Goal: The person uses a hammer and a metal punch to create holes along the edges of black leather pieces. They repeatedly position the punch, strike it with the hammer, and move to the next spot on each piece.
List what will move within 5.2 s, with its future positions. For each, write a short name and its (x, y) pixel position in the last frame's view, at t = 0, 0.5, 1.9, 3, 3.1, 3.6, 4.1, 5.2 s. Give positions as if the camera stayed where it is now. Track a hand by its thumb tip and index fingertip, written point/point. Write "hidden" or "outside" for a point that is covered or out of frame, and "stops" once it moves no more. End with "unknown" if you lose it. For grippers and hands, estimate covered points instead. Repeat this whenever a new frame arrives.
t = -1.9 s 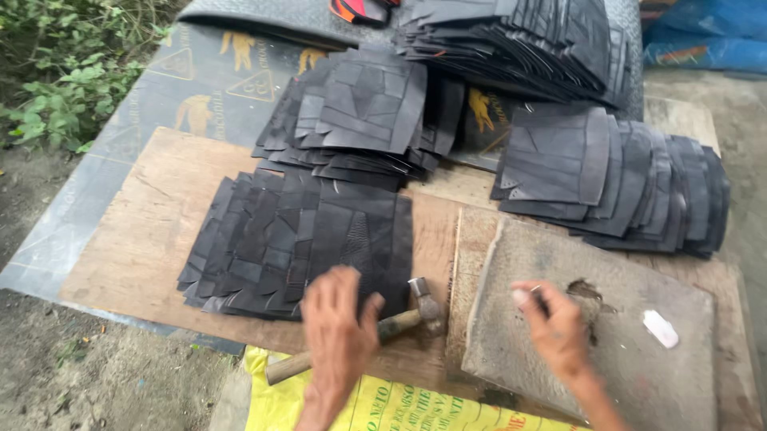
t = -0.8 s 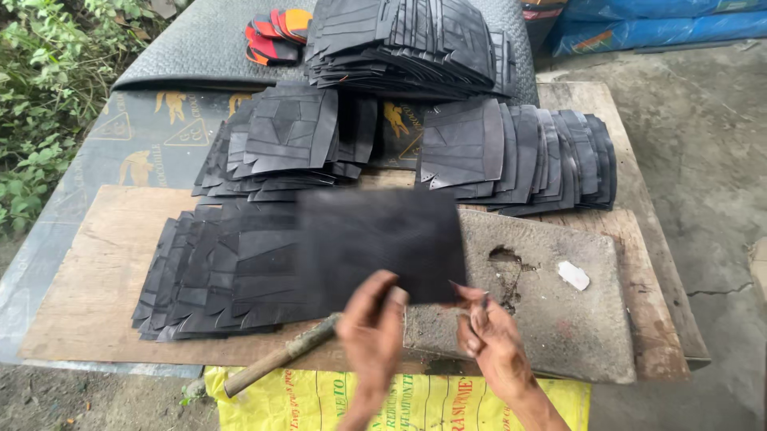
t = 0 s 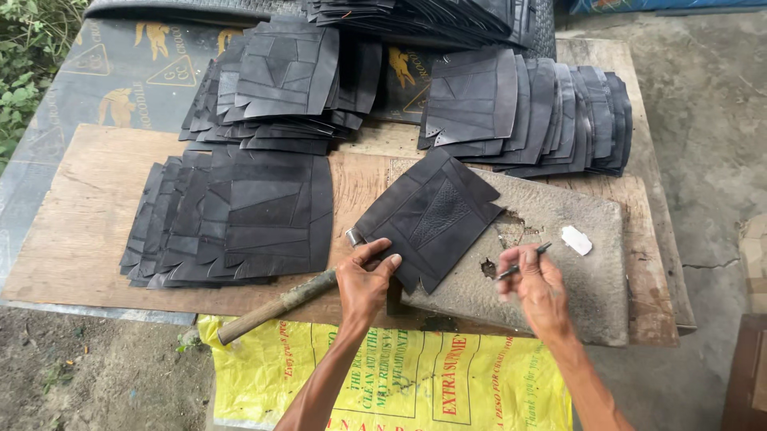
ball-peen hammer with wooden handle: (302, 295) (302, 295) (339, 280) (382, 262) (383, 261) (393, 249) (401, 257) (421, 236)
thin metal hole punch: (521, 262) (487, 266) (441, 265) (445, 258) (445, 258) (440, 261) (442, 262) hidden
black patchwork leather piece with textured wedge: (429, 220) (428, 217) (432, 205) stops
left hand: (398, 259)/(388, 241) (404, 274)/(392, 239) (366, 282)/(348, 285) (398, 268)/(383, 266) (398, 267)/(383, 269) (414, 262)/(399, 254) (409, 271)/(393, 274) (443, 250)/(433, 227)
right hand: (526, 254)/(507, 262) (471, 272)/(477, 265) (435, 269)/(435, 269) (443, 256)/(443, 260) (441, 258)/(439, 261) (434, 264)/(433, 265) (434, 263)/(438, 267) (445, 266)/(455, 246)

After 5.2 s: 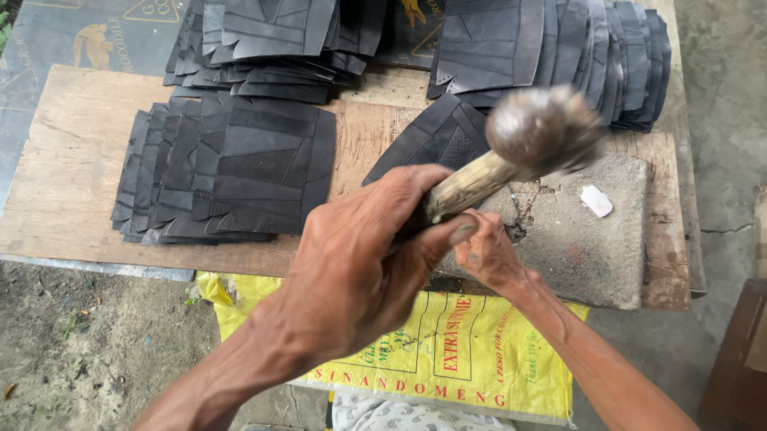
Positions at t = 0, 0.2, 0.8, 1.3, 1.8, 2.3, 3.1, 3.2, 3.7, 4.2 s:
ball-peen hammer with wooden handle: (429, 208) (425, 231) (397, 215) (397, 213) (400, 210) (407, 206) (397, 224) (399, 224) (403, 220) (407, 219)
thin metal hole punch: hidden hidden (456, 215) (453, 217) (452, 215) (446, 216) (464, 223) (464, 224) (462, 229) (458, 232)
left hand: (454, 225)/(443, 195) (453, 227)/(429, 226) (409, 228)/(389, 226) (408, 227)/(388, 227) (414, 225)/(391, 223) (417, 223)/(399, 213) (406, 240)/(380, 238) (405, 238)/(382, 236) (407, 237)/(385, 235) (411, 236)/(390, 228)
right hand: (449, 232)/(461, 211) (446, 231)/(445, 226) (446, 211)/(445, 208) (443, 215)/(440, 211) (437, 218)/(439, 218) (434, 218)/(437, 219) (454, 227)/(455, 228) (452, 229)/(455, 232) (453, 233)/(450, 233) (447, 239)/(444, 237)

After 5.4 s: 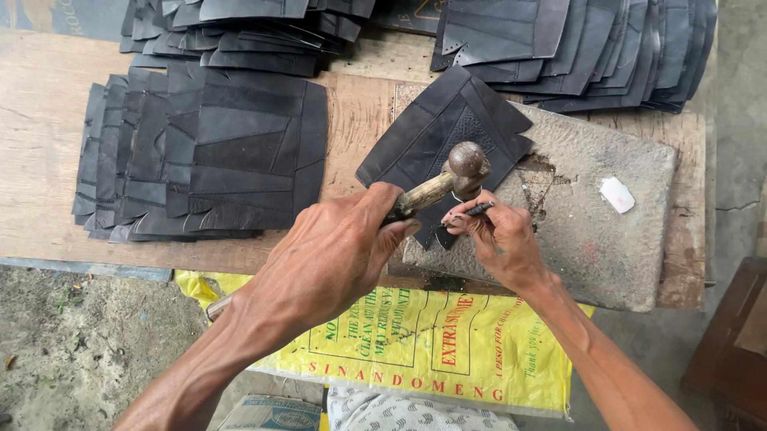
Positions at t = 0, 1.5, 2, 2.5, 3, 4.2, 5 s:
ball-peen hammer with wooden handle: (401, 207) (417, 226) (416, 224) (435, 252) (411, 246) (437, 276) (292, 270)
thin metal hole punch: (469, 213) (465, 217) (463, 219) (464, 220) (464, 220) hidden (460, 295)
left hand: (409, 230)/(382, 224) (422, 240)/(394, 238) (424, 243)/(396, 234) (467, 233)/(442, 221) (421, 251)/(389, 248) (462, 258)/(441, 231) (330, 251)/(318, 221)
right hand: (455, 217)/(452, 215) (455, 221)/(453, 218) (452, 224)/(448, 221) (457, 224)/(456, 221) (454, 225)/(457, 221) (464, 237)/(459, 236) (467, 289)/(446, 281)

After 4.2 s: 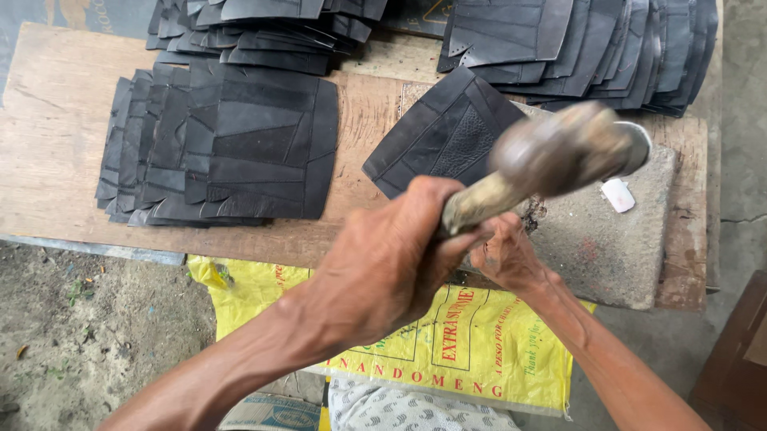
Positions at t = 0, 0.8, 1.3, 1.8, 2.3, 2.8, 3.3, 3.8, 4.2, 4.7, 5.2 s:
ball-peen hammer with wooden handle: (451, 217) (309, 251) (292, 250) (292, 250) (292, 250) (292, 250) (292, 250) (292, 250) (292, 250) (292, 250) (287, 261)
thin metal hole punch: hidden (466, 288) (468, 337) (550, 266) (540, 231) (469, 209) (476, 199) (473, 207) (472, 210) (462, 210) (456, 216)
black patchwork leather piece with textured wedge: (448, 146) (448, 146) (445, 141) (423, 231) (404, 161) (418, 134) (420, 138) (442, 135) (432, 145) stops
left hand: (470, 237)/(451, 214) (343, 242)/(332, 212) (404, 196)/(395, 178) (361, 161)/(364, 159) (360, 133)/(360, 109) (381, 101)/(385, 82) (387, 220)/(381, 206) (405, 189)/(392, 165) (418, 186)/(403, 153) (414, 195)/(399, 161) (336, 239)/(316, 228)
right hand: (471, 234)/(467, 233) (473, 283)/(452, 275) (462, 341)/(456, 342) (544, 262)/(534, 256) (539, 232)/(530, 229) (460, 211)/(454, 213) (471, 197)/(468, 204) (467, 203)/(464, 211) (470, 203)/(466, 210) (455, 211)/(454, 214) (452, 215)/(446, 217)

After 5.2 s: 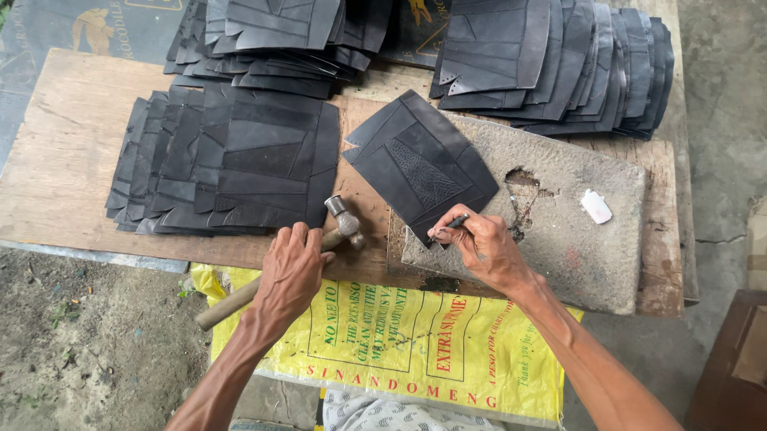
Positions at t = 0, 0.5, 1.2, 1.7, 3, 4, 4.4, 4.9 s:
ball-peen hammer with wooden handle: (291, 263) (312, 258) (395, 225) (445, 197) (429, 210) (498, 173) (481, 174) (450, 211)
left hand: (334, 252)/(315, 241) (337, 261)/(326, 252) (397, 245)/(389, 240) (467, 228)/(454, 183) (422, 237)/(395, 235) (510, 221)/(496, 160) (470, 225)/(456, 186) (430, 240)/(406, 243)
right hand: (443, 229)/(438, 231) (441, 228)/(437, 228) (441, 229)/(439, 227) (458, 234)/(451, 225) (444, 225)/(442, 224) (444, 243)/(445, 229) (454, 237)/(449, 227) (453, 219)/(452, 222)

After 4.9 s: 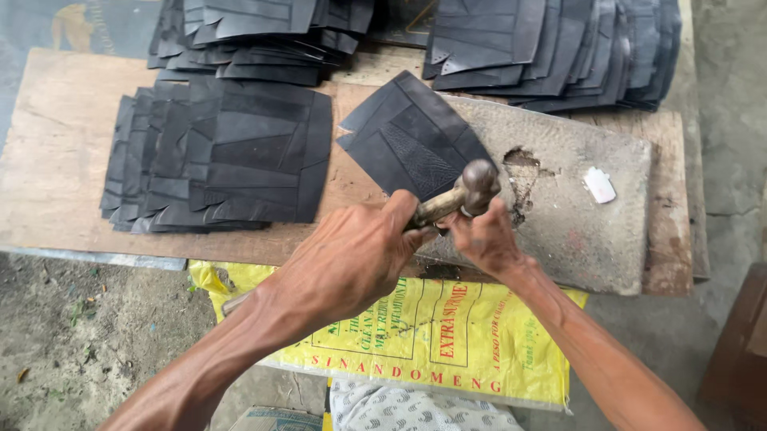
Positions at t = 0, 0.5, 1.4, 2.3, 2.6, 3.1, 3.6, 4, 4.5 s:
ball-peen hammer with wooden handle: (415, 217) (406, 214) (409, 208) (446, 201) (412, 219) (408, 210) (391, 208) (394, 213) (398, 213)
left hand: (416, 238)/(392, 241) (418, 230)/(387, 229) (415, 223)/(391, 227) (459, 224)/(443, 212) (421, 228)/(391, 227) (422, 221)/(390, 227) (404, 224)/(376, 226) (406, 231)/(376, 233) (411, 232)/(378, 235)
right hand: (446, 213)/(445, 215) (444, 211)/(441, 212) (439, 216)/(441, 213) (439, 221)/(440, 217) (445, 210)/(446, 208) (435, 213)/(442, 215) (452, 223)/(450, 225) stops

